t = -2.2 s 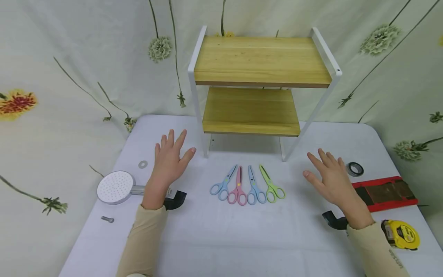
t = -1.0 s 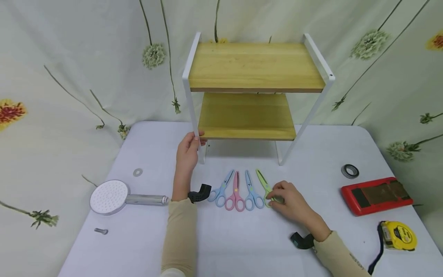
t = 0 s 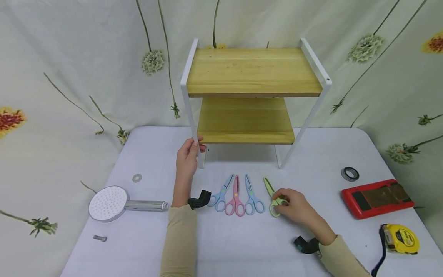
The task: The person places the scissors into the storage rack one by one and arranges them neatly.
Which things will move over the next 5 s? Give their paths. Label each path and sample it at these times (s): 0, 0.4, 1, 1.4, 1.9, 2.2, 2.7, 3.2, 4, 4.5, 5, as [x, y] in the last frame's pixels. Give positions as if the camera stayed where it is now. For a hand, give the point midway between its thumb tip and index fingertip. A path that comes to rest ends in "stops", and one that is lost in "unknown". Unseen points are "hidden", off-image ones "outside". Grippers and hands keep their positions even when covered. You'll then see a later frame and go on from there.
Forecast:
green scissors: [273, 196] [275, 195] [265, 135] [230, 72] [207, 66] [206, 67] stops
right hand: [265, 204] [262, 203] [253, 152] [214, 90] [188, 74] [190, 75] [191, 76] [191, 75] [221, 131] [241, 185] [247, 198]

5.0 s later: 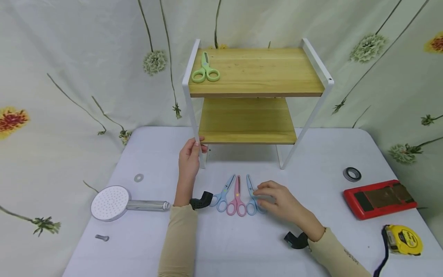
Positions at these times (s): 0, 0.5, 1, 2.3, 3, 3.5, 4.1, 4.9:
blue scissors: [252, 196] [252, 196] [253, 196] [258, 198] [259, 198] [260, 191] [266, 141] [242, 62]
right hand: [248, 198] [247, 208] [248, 209] [249, 210] [250, 211] [248, 204] [254, 162] [227, 81]

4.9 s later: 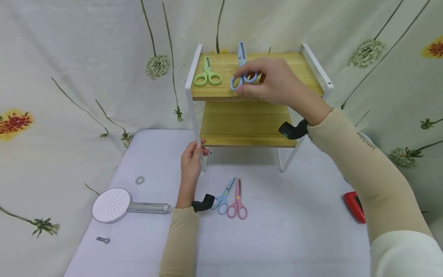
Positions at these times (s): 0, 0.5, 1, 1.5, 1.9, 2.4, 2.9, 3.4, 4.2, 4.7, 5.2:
blue scissors: [243, 67] [240, 66] [235, 71] stops
right hand: [228, 85] [225, 78] [222, 81] [221, 81] [221, 82] [221, 80] [224, 77] [238, 127] [229, 205] [228, 210] [230, 215]

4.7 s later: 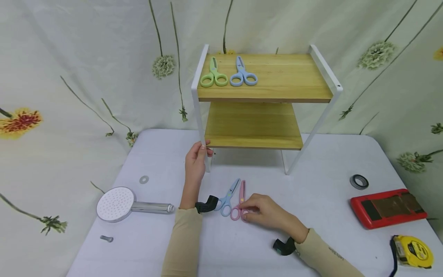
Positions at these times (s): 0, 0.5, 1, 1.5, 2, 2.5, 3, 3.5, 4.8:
pink scissors: [242, 202] [243, 204] [245, 203] [249, 201] [253, 204] [253, 202] [251, 201] [251, 197] [271, 96]
right hand: [232, 212] [233, 217] [236, 211] [241, 206] [243, 208] [242, 209] [241, 215] [241, 209] [259, 117]

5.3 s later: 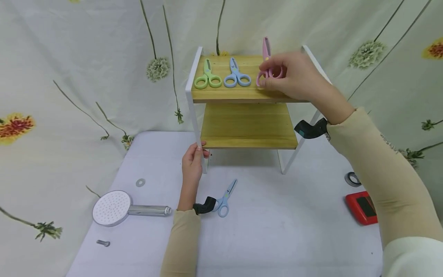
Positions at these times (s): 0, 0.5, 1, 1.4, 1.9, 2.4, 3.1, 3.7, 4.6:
pink scissors: [269, 65] [262, 72] stops
blue scissors: [225, 199] [225, 199] [225, 199] [225, 199] [225, 199] [225, 199] [225, 199] [226, 200] [237, 203]
right hand: [250, 79] [245, 82] [245, 83] [244, 84] [248, 80] [239, 160] [213, 209] [214, 213] [232, 210]

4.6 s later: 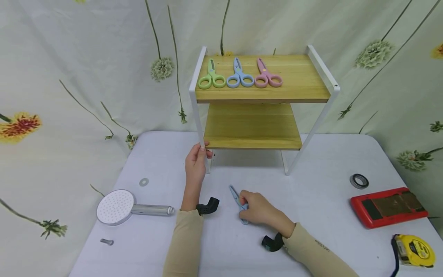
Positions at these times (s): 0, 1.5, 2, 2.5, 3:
blue scissors: [240, 203] [290, 72] [300, 66] [294, 73] [294, 74]
right hand: [235, 210] [277, 85] [284, 74] [282, 77] [281, 78]

